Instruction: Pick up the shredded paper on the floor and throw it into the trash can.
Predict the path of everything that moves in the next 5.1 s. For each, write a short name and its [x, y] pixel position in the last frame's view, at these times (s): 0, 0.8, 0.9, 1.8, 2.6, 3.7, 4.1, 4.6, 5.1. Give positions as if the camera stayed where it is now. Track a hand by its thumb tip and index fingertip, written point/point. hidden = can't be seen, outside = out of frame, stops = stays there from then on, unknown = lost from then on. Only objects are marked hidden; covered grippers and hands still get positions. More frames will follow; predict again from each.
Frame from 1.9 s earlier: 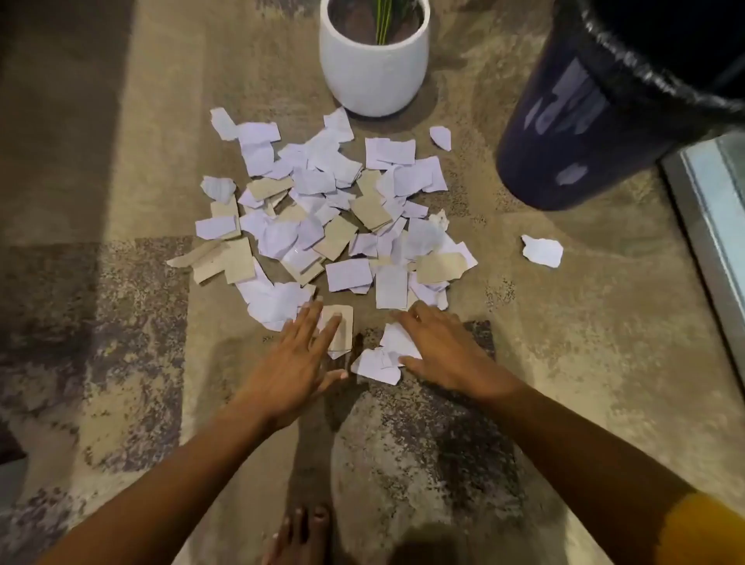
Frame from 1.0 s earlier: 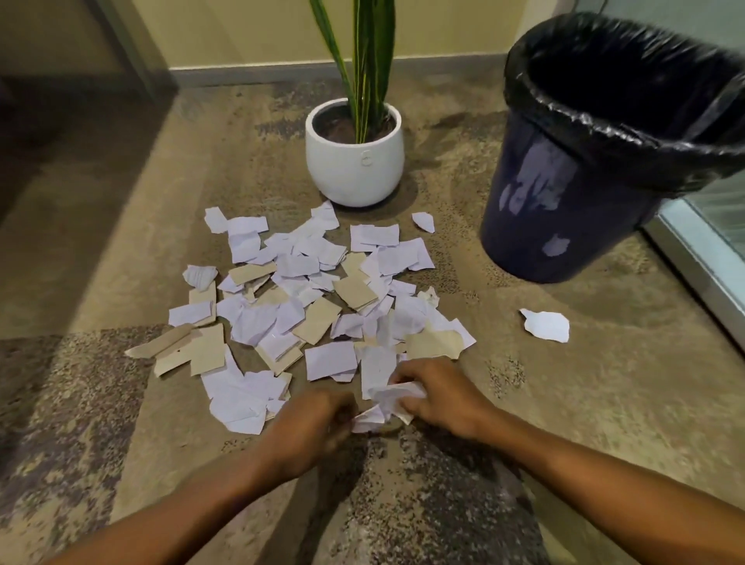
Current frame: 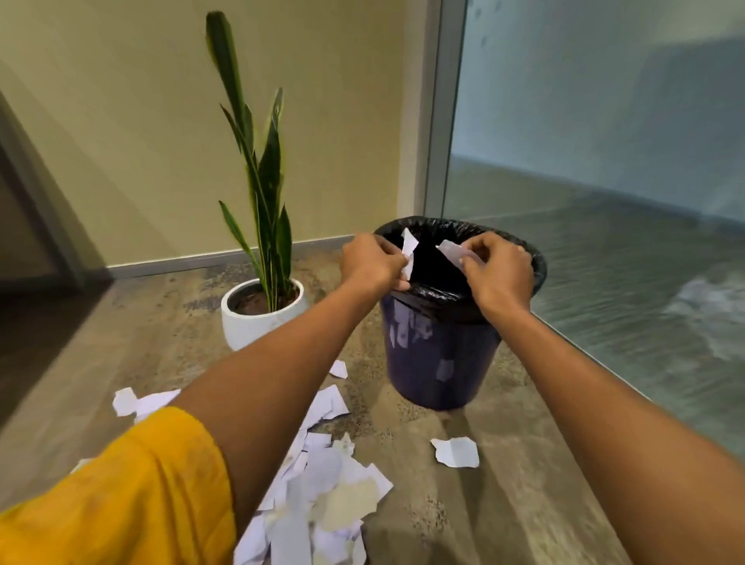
torn beige paper piece: [347, 503] [347, 503] [347, 503] [371, 424] [421, 257] hidden hidden hidden hidden
rounded white paper scrap: [456, 452] [456, 452] [456, 452] [424, 459] [440, 277] hidden hidden hidden hidden
white paper scrap: [324, 468] [324, 468] [324, 468] [324, 468] [324, 468] [324, 468] [337, 471] [342, 424] [379, 255]
white paper scraps: [377, 481] [377, 481] [377, 481] [377, 481] [377, 481] [377, 481] [355, 528] [380, 476] [434, 272]
left hand: [402, 261]/[403, 263] [348, 468]/[357, 443] [338, 508]/[349, 464] [362, 431]/[350, 424] [412, 275]/[405, 269] [297, 521]/[316, 462] [306, 523]/[317, 507] [325, 438]/[335, 433] [377, 293]/[375, 258]
right hand: [466, 255]/[464, 247] [417, 436]/[411, 412] [427, 450]/[425, 422] [423, 452]/[428, 429] [448, 275]/[453, 257] [341, 559]/[335, 486] [355, 552]/[338, 507] [386, 460]/[374, 439] [446, 269]/[451, 244]

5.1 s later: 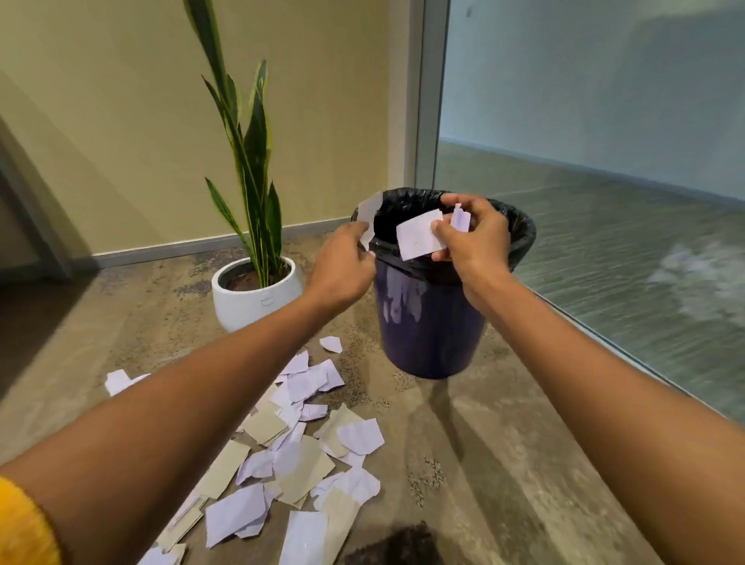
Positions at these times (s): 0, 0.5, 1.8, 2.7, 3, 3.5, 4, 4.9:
rectangular white paper piece: [304, 538] [304, 538] [300, 559] [377, 254] [403, 227] hidden hidden hidden
white paper scrap: [352, 483] [352, 483] [340, 488] [417, 237] [454, 221] hidden hidden hidden
rectangular beige paper piece: outside outside outside outside outside outside outside [225, 520]
rectangular beige paper piece: [338, 522] [338, 522] [338, 522] [338, 522] [338, 522] [338, 522] [338, 522] [314, 525]
left hand: [368, 252]/[365, 219] [400, 249]/[400, 216] [308, 549]/[316, 503] [364, 256]/[364, 261] [403, 234]/[403, 239] [371, 296]/[375, 290] outside/[243, 526] [240, 506]/[248, 481]
right hand: [436, 226]/[441, 200] [417, 237]/[437, 198] [345, 510]/[342, 475] [437, 244]/[437, 238] [456, 235]/[470, 220] [400, 284]/[396, 271] [335, 533]/[327, 467] [334, 522]/[331, 501]

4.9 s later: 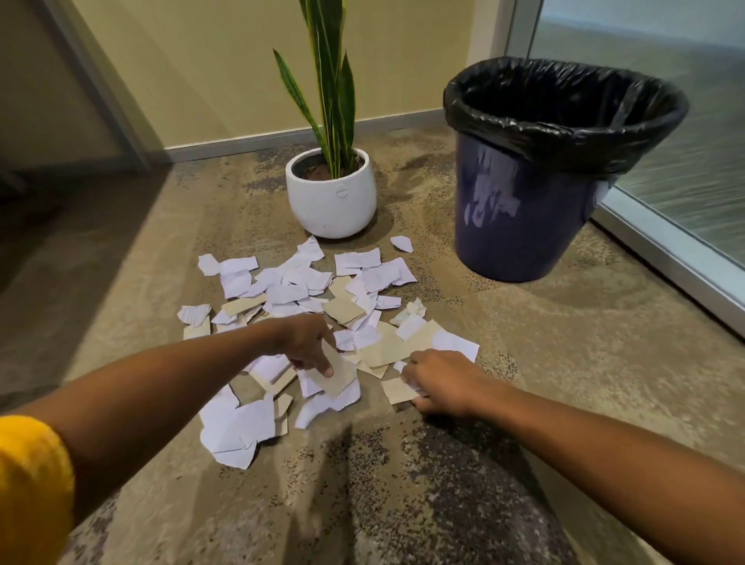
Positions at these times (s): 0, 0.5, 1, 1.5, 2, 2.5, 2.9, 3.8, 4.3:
rectangular beige paper piece: [334, 370] [403, 245] [550, 52] hidden hidden hidden hidden hidden hidden
rectangular beige paper piece: [399, 390] [446, 247] [595, 70] hidden hidden hidden hidden hidden hidden
torn beige paper piece: [383, 347] [383, 347] [383, 347] [383, 347] [383, 347] [390, 348] [394, 319] [544, 90] hidden
beige and white paper scraps: [421, 338] [421, 338] [421, 338] [421, 338] [421, 338] [426, 336] [439, 315] [590, 71] hidden
left hand: [333, 369]/[335, 352] [383, 239]/[383, 250] [503, 88]/[509, 94] [495, 123]/[506, 112] [403, 289]/[401, 281] [383, 367]/[380, 334] [401, 311]/[392, 314] [518, 100]/[533, 88] [465, 197]/[472, 193]
right hand: [414, 392]/[410, 377] [445, 257]/[465, 262] [576, 91]/[580, 89] [565, 117]/[570, 93] [438, 298]/[437, 282] [427, 361]/[438, 328] [445, 323]/[453, 313] [568, 77]/[574, 81] [480, 173]/[478, 162]

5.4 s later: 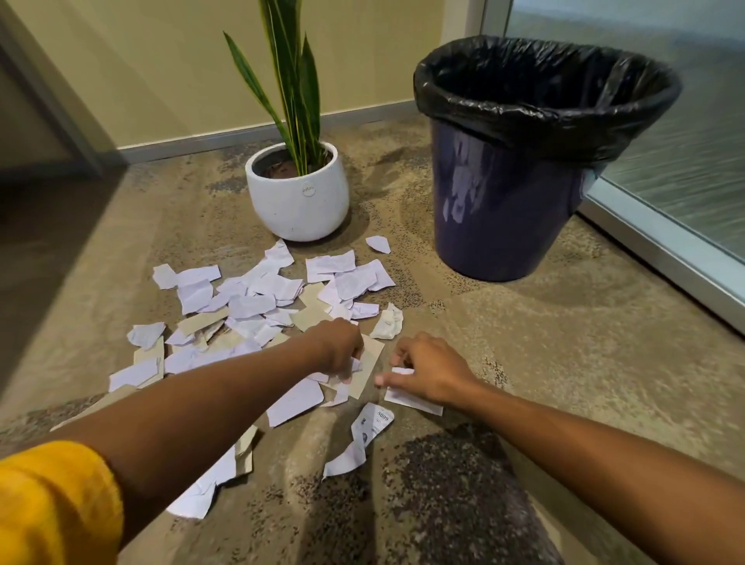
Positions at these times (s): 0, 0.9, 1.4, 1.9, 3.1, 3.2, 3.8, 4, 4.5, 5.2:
rectangular white paper piece: [294, 401] [303, 395] [286, 367] [430, 21] hidden hidden hidden hidden hidden hidden
white paper piece and strip: [412, 394] [375, 387] [339, 193] outside hidden hidden hidden hidden hidden hidden
bunch of white paper scraps: hidden hidden [329, 386] [329, 386] [329, 386] [329, 386] [328, 381] [328, 382] [336, 370] [332, 230]
crumpled white paper scraps: [388, 322] [388, 322] [388, 322] [388, 322] [388, 322] [388, 322] [358, 358] [354, 364] [352, 364] [382, 224]
left hand: [347, 372]/[352, 356] [308, 420]/[307, 368] [303, 351]/[296, 340] [406, 24]/[396, 45] [352, 292]/[349, 285] [338, 322]/[332, 298] [334, 356]/[337, 342] [339, 358]/[334, 347] [338, 381]/[328, 367] [332, 235]/[318, 239]
right hand: [370, 385]/[391, 369] [390, 393]/[371, 388] [373, 222]/[367, 187] [470, 35]/outside [349, 252]/[345, 233] [354, 286]/[357, 266] [341, 362]/[347, 331] [344, 360]/[337, 346] [357, 411]/[352, 359] [381, 229]/[372, 217]

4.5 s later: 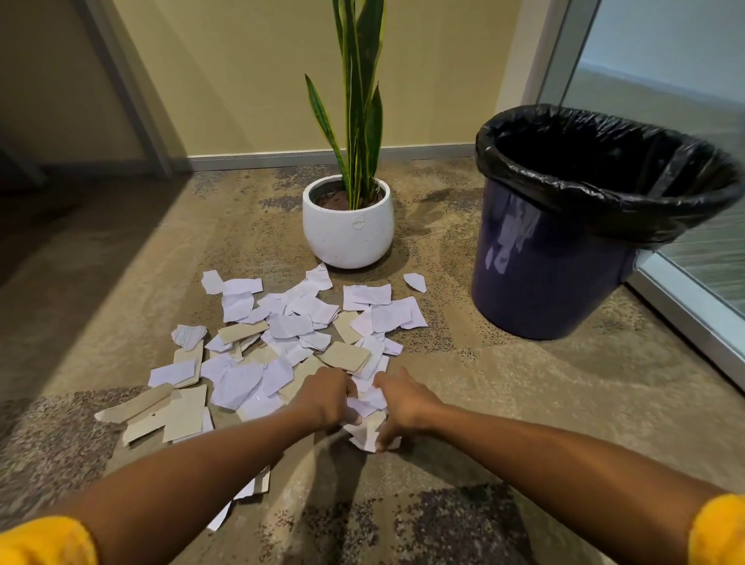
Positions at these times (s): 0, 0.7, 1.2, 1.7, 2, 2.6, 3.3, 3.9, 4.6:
bunch of white paper scraps: [362, 405] [385, 276] [562, 129] [575, 158] hidden hidden hidden hidden hidden
crumpled white paper scraps: [377, 400] [429, 272] [605, 140] hidden hidden hidden hidden hidden hidden
beige and white paper scraps: [345, 356] [345, 356] [345, 356] [345, 356] [345, 356] [345, 356] [345, 356] [326, 373] [387, 264]
bunch of white paper scraps: hidden [371, 370] [371, 370] [371, 370] [371, 370] [371, 370] [371, 370] [356, 385] [429, 205]
left hand: [362, 416]/[353, 399] [381, 277]/[366, 277] [521, 148]/[506, 162] [543, 169]/[538, 125] [501, 173]/[510, 141] [316, 306]/[321, 293] [335, 387]/[345, 325] [302, 383]/[306, 366] [375, 247]/[371, 240]
right hand: [376, 449]/[377, 395] [427, 277]/[421, 265] [598, 151]/[584, 146] [595, 155]/[597, 130] [550, 134]/[540, 119] [362, 314]/[362, 289] [364, 383]/[361, 338] [369, 389]/[361, 371] [443, 218]/[454, 205]

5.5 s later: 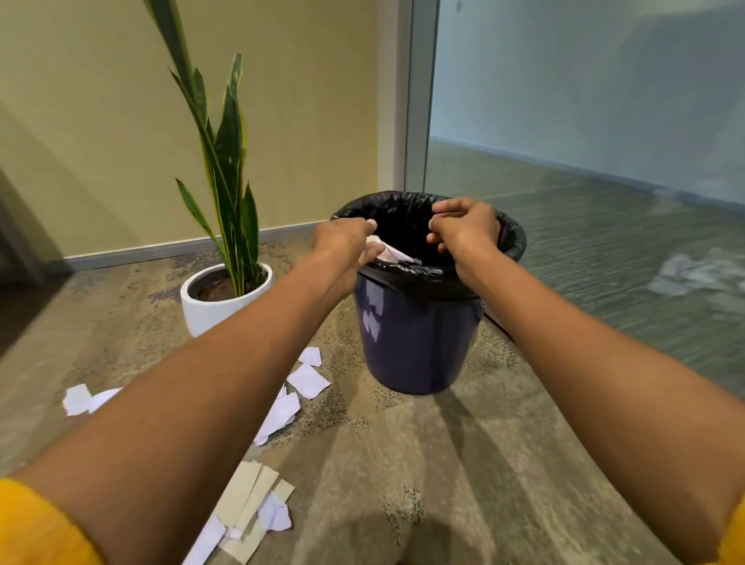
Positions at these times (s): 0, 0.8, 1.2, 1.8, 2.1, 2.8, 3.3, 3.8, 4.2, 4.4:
beige and white paper scraps: [207, 538] [207, 538] [202, 550] [225, 458] [219, 425] [282, 267] [361, 234] hidden hidden hidden
large beige paper pieces: [253, 510] [253, 510] [243, 509] [249, 486] [269, 432] [339, 238] [403, 243] hidden hidden hidden
left hand: [374, 227]/[368, 225] [259, 359]/[269, 349] [228, 542]/[239, 451] [223, 467]/[209, 444] [219, 409]/[179, 430] [258, 257]/[264, 271] [359, 231]/[363, 238] [329, 262]/[340, 252] [260, 333]/[272, 326] [211, 424]/[227, 400]
right hand: [435, 224]/[432, 210] [273, 344]/[270, 338] [240, 508]/[272, 478] [262, 471]/[269, 450] [259, 408]/[282, 402] [361, 196]/[369, 216] [420, 205]/[429, 207] [378, 225]/[374, 221] [281, 313]/[279, 307] [251, 408]/[261, 384]

